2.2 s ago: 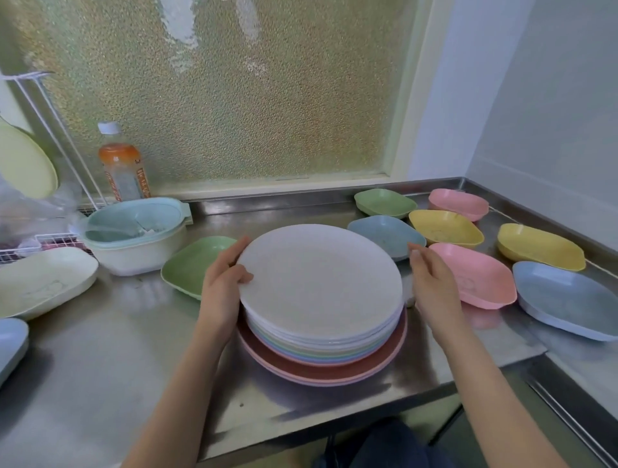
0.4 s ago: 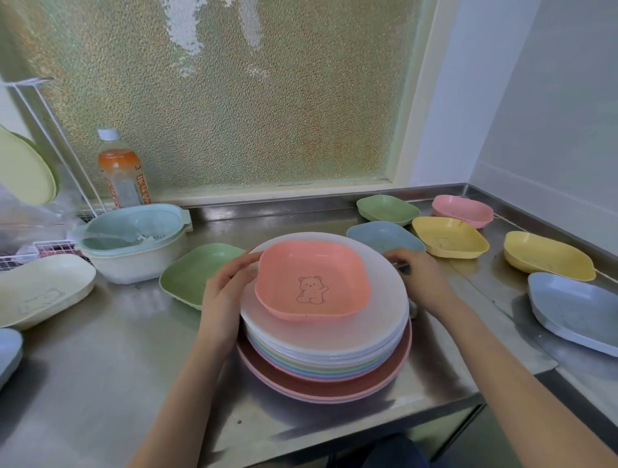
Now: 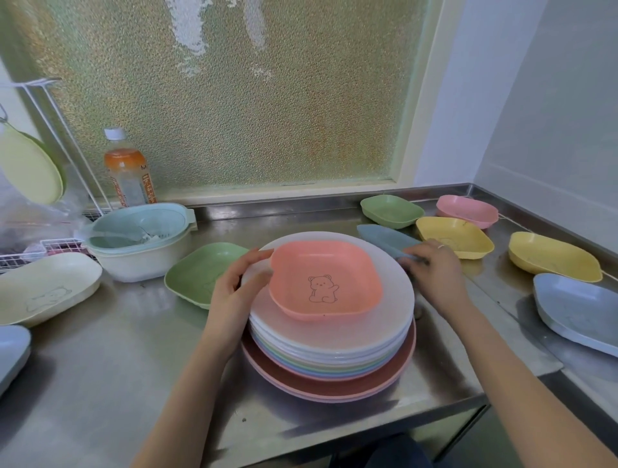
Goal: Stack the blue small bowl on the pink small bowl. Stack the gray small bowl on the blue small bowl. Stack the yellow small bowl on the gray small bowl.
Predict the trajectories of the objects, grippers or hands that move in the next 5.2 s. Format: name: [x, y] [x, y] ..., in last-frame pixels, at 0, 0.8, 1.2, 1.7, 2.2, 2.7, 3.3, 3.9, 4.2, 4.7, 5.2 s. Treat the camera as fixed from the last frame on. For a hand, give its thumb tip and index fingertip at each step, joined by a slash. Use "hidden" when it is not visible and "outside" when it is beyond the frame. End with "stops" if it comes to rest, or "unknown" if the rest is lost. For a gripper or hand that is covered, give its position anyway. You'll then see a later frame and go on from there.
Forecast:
blue small bowl: [392, 242] [330, 275] [327, 275] [327, 308] stops
gray small bowl: [581, 311] [581, 311] [581, 311] [581, 311] [605, 318] [423, 238] [328, 272] stops
yellow small bowl: [456, 236] [456, 236] [456, 236] [456, 236] [456, 236] [456, 236] [456, 236] [456, 236] [456, 236] [433, 224] [332, 259]
left hand: [273, 273]/[279, 249] [266, 281]/[279, 252] [277, 266]/[288, 248] [279, 269]/[288, 247] [272, 270]/[286, 248] [272, 271]/[285, 248] [276, 269]/[287, 243] [277, 266]/[293, 246] [277, 266]/[294, 241] [273, 267]/[291, 240] [275, 269]/[292, 247]
right hand: [403, 262]/[401, 261] [367, 300]/[369, 300] [359, 306]/[362, 313] [378, 301]/[366, 292] [539, 338]/[550, 313] [437, 286]/[423, 272] [359, 291]/[353, 299] [394, 254]/[379, 243] [442, 263]/[445, 242] [417, 244]/[418, 239] [289, 275]/[286, 283]

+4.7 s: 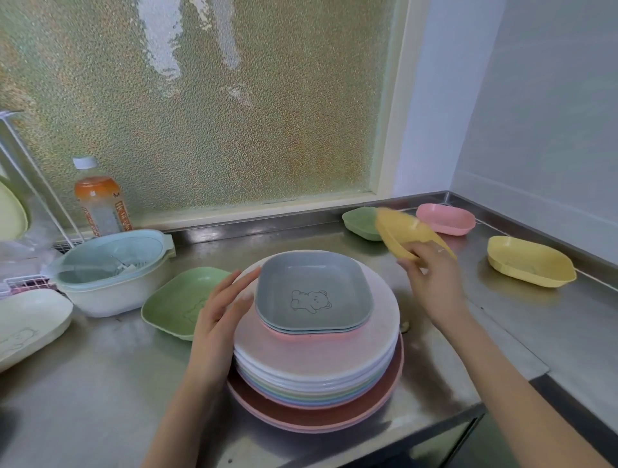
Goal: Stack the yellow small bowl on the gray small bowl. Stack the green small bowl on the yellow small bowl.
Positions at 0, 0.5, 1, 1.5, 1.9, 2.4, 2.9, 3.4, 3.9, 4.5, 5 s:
yellow small bowl: [412, 235] [314, 281] [315, 281] [315, 287] stops
yellow small bowl: [531, 262] [531, 262] [531, 262] [531, 262] [529, 262] [434, 218] [316, 278] [313, 281] [322, 313] stops
green small bowl: [183, 302] [183, 302] [183, 302] [183, 302] [183, 302] [183, 302] [183, 302] [183, 302] [188, 296] [208, 250] [322, 264]
left hand: [253, 293]/[270, 264] [256, 294]/[272, 272] [253, 294]/[270, 268] [255, 290]/[270, 270] [251, 293]/[271, 271] [257, 294]/[274, 270] [257, 295]/[273, 273] [205, 322]/[209, 298] [210, 314]/[216, 330] [143, 261]/[164, 284] [294, 257]/[307, 271]
right hand: [399, 257]/[399, 251] [270, 301]/[267, 309] [285, 280]/[294, 313] [468, 263]/[478, 248] [497, 282]/[501, 273] [405, 239]/[400, 234] [279, 309]/[274, 315] [271, 311]/[274, 321] [305, 295]/[292, 304] [296, 257]/[289, 216] [360, 231]/[365, 260]

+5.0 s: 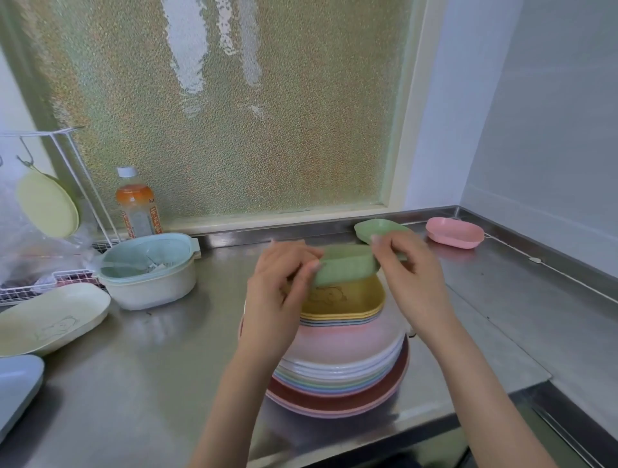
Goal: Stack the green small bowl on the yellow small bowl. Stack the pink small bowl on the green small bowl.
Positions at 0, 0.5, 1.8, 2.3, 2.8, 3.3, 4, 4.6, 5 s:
green small bowl: [338, 263] [333, 281] [332, 313] [332, 313] [332, 313] [332, 313] [332, 313] [332, 313] hidden
green small bowl: [380, 230] [380, 230] [372, 241] [327, 262] [331, 276] stops
pink small bowl: [455, 233] [455, 233] [455, 233] [455, 233] [455, 233] [455, 233] [445, 231] [399, 218] [332, 264]
left hand: [314, 257]/[324, 269] [314, 291]/[316, 300] [278, 275]/[290, 259] [273, 269]/[280, 252] [279, 269]/[291, 254] [277, 271]/[292, 256] [290, 267]/[292, 256] [278, 272]/[292, 255] [280, 271]/[287, 248]
right hand: [371, 236]/[375, 262] [367, 287]/[352, 272] [383, 249]/[382, 250] [360, 282]/[357, 277] [360, 299]/[355, 306] [424, 245]/[418, 248] [435, 250]/[438, 245] [393, 239]/[386, 233] [319, 289]/[306, 281]

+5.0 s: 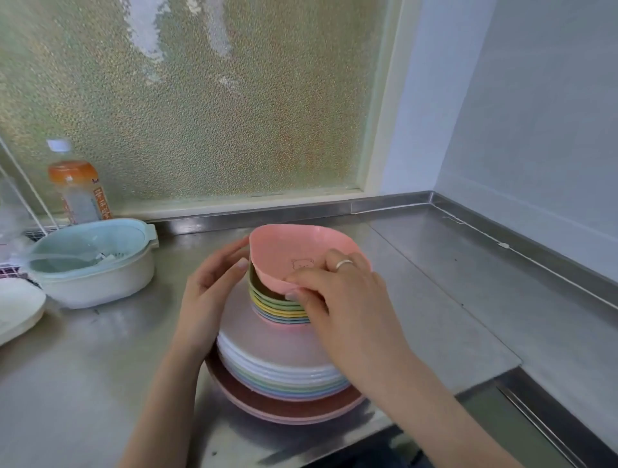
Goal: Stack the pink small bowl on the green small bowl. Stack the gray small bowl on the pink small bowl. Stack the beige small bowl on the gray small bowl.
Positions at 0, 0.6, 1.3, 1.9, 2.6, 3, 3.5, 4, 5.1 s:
pink small bowl: [307, 257] [298, 265] [302, 265] [294, 288] stops
gray small bowl: hidden hidden hidden outside outside [38, 282] [313, 264] [313, 263] [285, 271]
left hand: [248, 263]/[256, 238] [242, 256]/[262, 247] [252, 261]/[260, 241] [184, 288]/[184, 264] outside [100, 324]/[118, 311] [316, 289]/[325, 294] [321, 293]/[326, 301] [87, 308]/[100, 284]
right hand: [292, 285]/[277, 276] [316, 251]/[309, 252] [335, 259]/[325, 239] [320, 244]/[297, 228] [83, 439]/[31, 407] [171, 318]/[142, 262] [349, 287]/[337, 288] [340, 295]/[336, 292] [260, 329]/[242, 304]

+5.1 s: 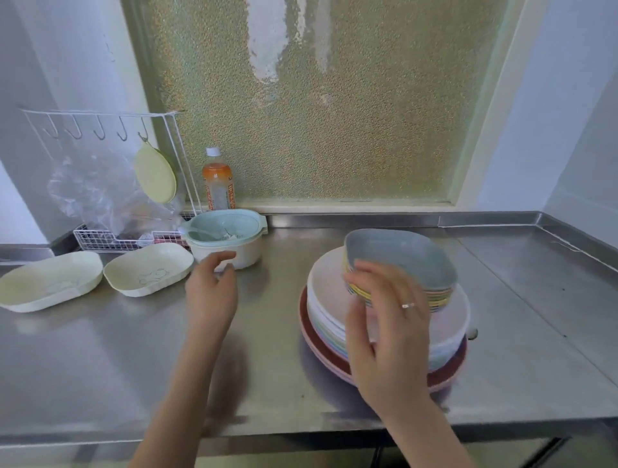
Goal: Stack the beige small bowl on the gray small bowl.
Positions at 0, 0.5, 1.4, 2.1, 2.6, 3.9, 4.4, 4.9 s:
beige small bowl: [149, 268] [157, 276] [192, 314] [337, 202] [398, 256] [402, 281] stops
beige small bowl: [50, 281] [50, 281] [62, 289] [227, 271] [288, 258] [401, 248] [394, 254] [393, 254]
left hand: [226, 267]/[234, 253] [164, 300]/[168, 301] [75, 306]/[80, 301] [206, 302]/[210, 300] [271, 289]/[272, 283] [386, 257]/[378, 260] [361, 244]/[355, 218] [354, 245]/[359, 219]
right hand: [358, 295]/[344, 275] [211, 325]/[193, 297] [190, 336]/[197, 337] [354, 235]/[353, 233] [412, 277]/[415, 284] [463, 239]/[455, 226] [433, 253]/[431, 226] [438, 250]/[432, 229]

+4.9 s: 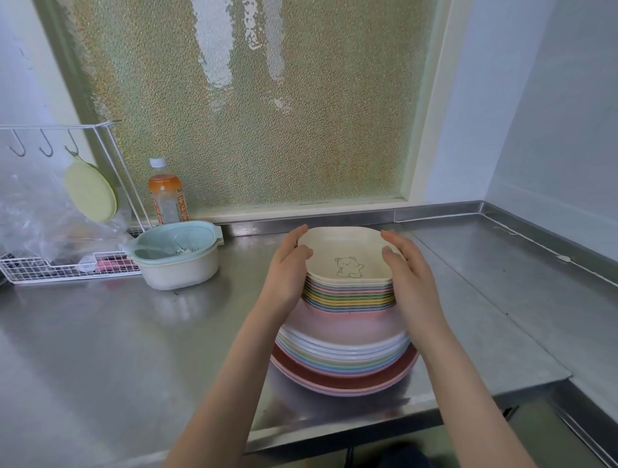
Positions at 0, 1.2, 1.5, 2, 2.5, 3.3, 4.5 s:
pink small bowl: [349, 315] [330, 279] [307, 255] [289, 239] stops
beige small bowl: [349, 285] [329, 252] [305, 229] [286, 214] [284, 214] stops
beige small bowl: [348, 254] [330, 230] [306, 212] [287, 199] [285, 199] stops
stack of round plates with white top plate: [343, 328] [321, 291] [301, 265] [284, 248] [282, 247] [284, 253] [284, 253]
left hand: [308, 249]/[311, 223] [259, 266]/[275, 266] [245, 245]/[254, 244] [233, 229]/[238, 224] [229, 242]/[234, 236] [250, 203]/[249, 192] [248, 198]/[249, 192]
right hand: [386, 247]/[380, 227] [383, 264]/[380, 248] [351, 240]/[349, 227] [329, 226]/[328, 214] [328, 228]/[328, 214] [313, 196]/[312, 191] [314, 188]/[309, 182]

